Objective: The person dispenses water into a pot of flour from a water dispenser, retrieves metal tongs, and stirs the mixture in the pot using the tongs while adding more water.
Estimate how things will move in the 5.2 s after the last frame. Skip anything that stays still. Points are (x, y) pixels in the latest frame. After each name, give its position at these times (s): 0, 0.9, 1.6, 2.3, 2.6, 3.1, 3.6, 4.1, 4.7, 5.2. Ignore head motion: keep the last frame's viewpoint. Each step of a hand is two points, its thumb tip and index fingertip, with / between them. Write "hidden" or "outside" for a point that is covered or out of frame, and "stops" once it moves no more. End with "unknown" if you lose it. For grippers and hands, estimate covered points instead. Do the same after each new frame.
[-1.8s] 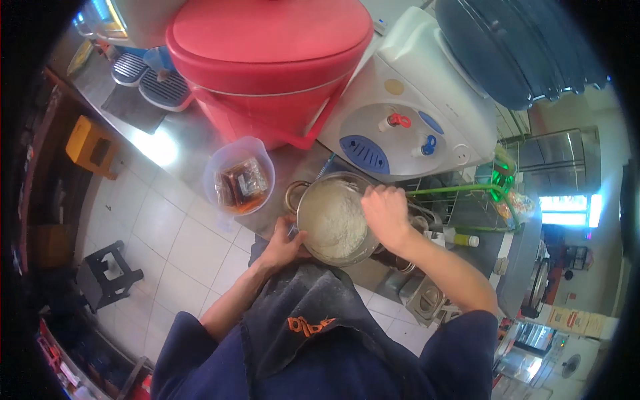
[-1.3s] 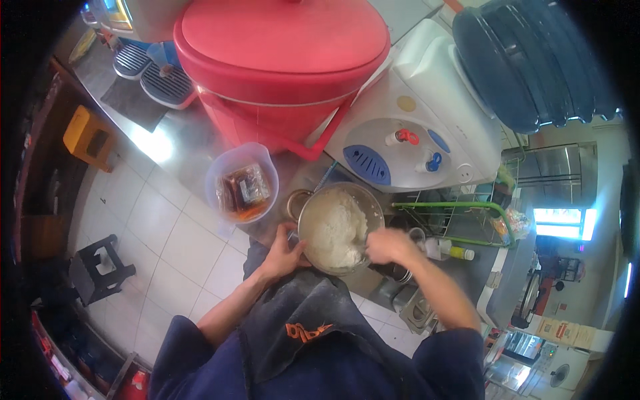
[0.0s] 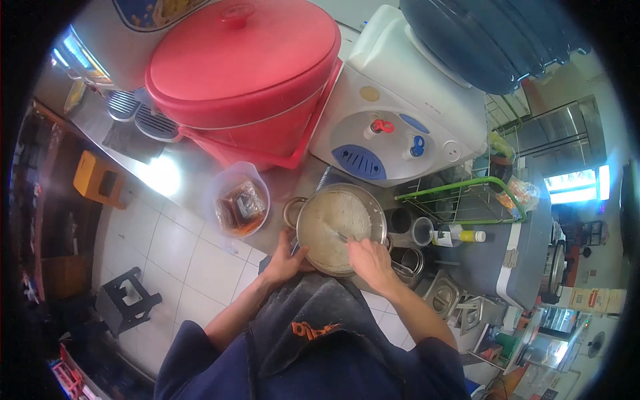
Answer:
metal tongs: (365, 249) (350, 258) (336, 259) (352, 256) (361, 257) (357, 261) (361, 266) (393, 268) stops
left hand: (307, 247)/(297, 226) (322, 231)/(303, 209) (320, 241)/(302, 214) (308, 250)/(294, 235) (296, 227)/(286, 210) (300, 225)/(291, 208) (300, 221)/(290, 207) (298, 213)/(284, 199) (294, 205)/(287, 198) (308, 209)/(301, 193)
right hand: (354, 249)/(356, 251) (366, 241)/(370, 231) (358, 244)/(364, 241) (349, 252)/(352, 248) (356, 258)/(372, 243) (338, 262)/(359, 250) (366, 265)/(376, 261) (394, 261)/(425, 257) (405, 264)/(418, 257) (390, 247)/(390, 243)

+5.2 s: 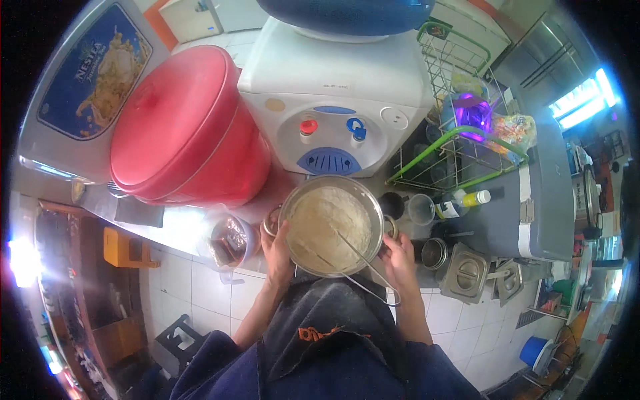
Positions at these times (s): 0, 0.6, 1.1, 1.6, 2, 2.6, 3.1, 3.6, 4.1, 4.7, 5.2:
steel pot of flour batter: (331, 226) (332, 184) stops
metal tongs: (358, 268) (358, 268) (358, 268) (358, 268) (355, 191) (370, 189) (363, 196) (371, 165) (371, 167) (369, 167) (362, 192)
left hand: (287, 224)/(279, 210) (287, 188)/(274, 169) (284, 184)/(270, 169) (290, 190)/(275, 180) (296, 192)/(282, 184) (293, 192)/(281, 185) (277, 181)/(280, 183) stops
right hand: (386, 235)/(386, 231) (394, 195)/(391, 187) (345, 133)/(366, 140) (362, 153)/(374, 178) (366, 212)/(375, 189) (369, 196)/(378, 187) (361, 201)/(369, 194) (384, 174)/(385, 167) (386, 176)/(383, 163) (392, 191)/(397, 188) (347, 197)/(355, 192)

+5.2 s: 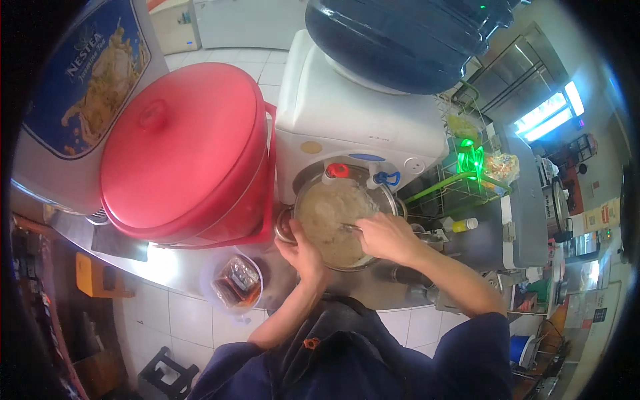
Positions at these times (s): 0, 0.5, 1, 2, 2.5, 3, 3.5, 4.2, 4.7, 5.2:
metal tongs: (385, 232) (392, 239) (392, 238) (388, 240) (397, 244) (398, 240) (408, 235) (399, 205) (374, 236) (404, 235)
right hand: (361, 234)/(365, 228) (379, 240)/(379, 232) (380, 239)/(380, 231) (373, 244)/(383, 242) (384, 246)/(384, 240) (386, 241)/(384, 238) (389, 240)/(392, 229) (391, 221)/(395, 220) (354, 239)/(361, 238) (394, 235)/(394, 238)

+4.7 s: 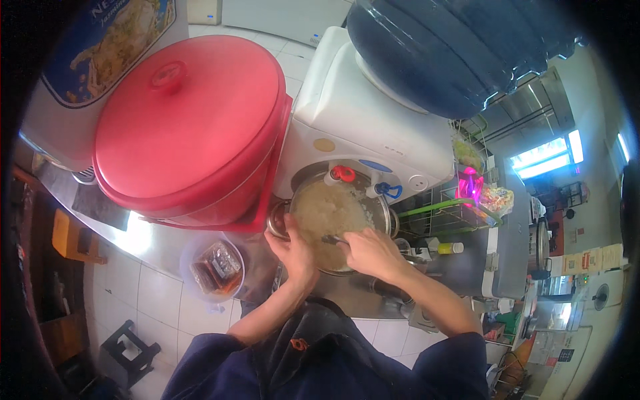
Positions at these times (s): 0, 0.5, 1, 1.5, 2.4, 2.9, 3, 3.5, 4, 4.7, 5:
metal tongs: (365, 245) (394, 249) (393, 249) (401, 251) (387, 245) (382, 242) (390, 246) (397, 242) (378, 244) (392, 216) (393, 244)
right hand: (345, 245)/(351, 245) (384, 247)/(383, 250) (380, 249)/(382, 254) (385, 252)/(389, 250) (370, 254)/(379, 250) (358, 238)/(364, 238) (371, 244)/(377, 246) (375, 243)/(380, 241) (357, 245)/(361, 239) (389, 233)/(389, 233) (376, 248)/(382, 245)

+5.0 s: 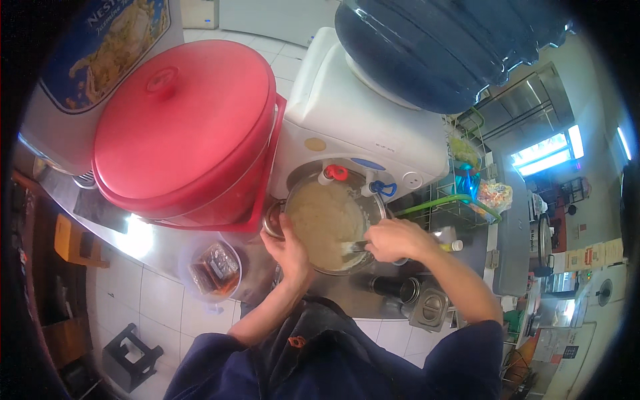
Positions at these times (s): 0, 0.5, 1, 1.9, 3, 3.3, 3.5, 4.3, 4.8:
steel pot of flour batter: (333, 221) (333, 221) (336, 222) (334, 222) (307, 288) stops
metal tongs: (390, 243) (373, 248) (372, 251) (372, 244) (372, 244) (335, 301) (346, 298) (352, 297) (360, 285)
left hand: (283, 215)/(277, 214) (281, 215)/(276, 215) (283, 215)/(276, 215) (288, 217)/(277, 217) (265, 286)/(258, 280) (264, 287)/(261, 283) (245, 315)/(240, 305) (278, 313)/(268, 294) (280, 312)/(266, 293)
right hand: (373, 247)/(379, 244) (359, 243)/(358, 237) (355, 247)/(355, 249) (344, 280)/(358, 280) (332, 327)/(339, 330) (325, 294)/(326, 284) (335, 299)/(338, 288) (331, 294)/(332, 295) (343, 282)/(348, 282)

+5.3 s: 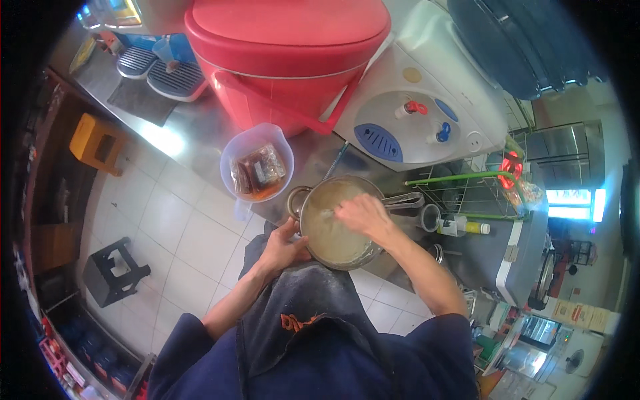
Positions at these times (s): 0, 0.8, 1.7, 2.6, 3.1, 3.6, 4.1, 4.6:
metal tongs: (372, 207) (401, 219) (378, 253) (375, 246) (386, 245) (369, 247) (391, 245) (372, 249)
right hand: (347, 213)/(348, 212) (379, 221)/(379, 221) (356, 242)/(361, 245) (351, 232)/(357, 236) (361, 231)/(368, 238) (344, 232)/(351, 237) (361, 231)/(367, 235) (351, 227)/(355, 233)

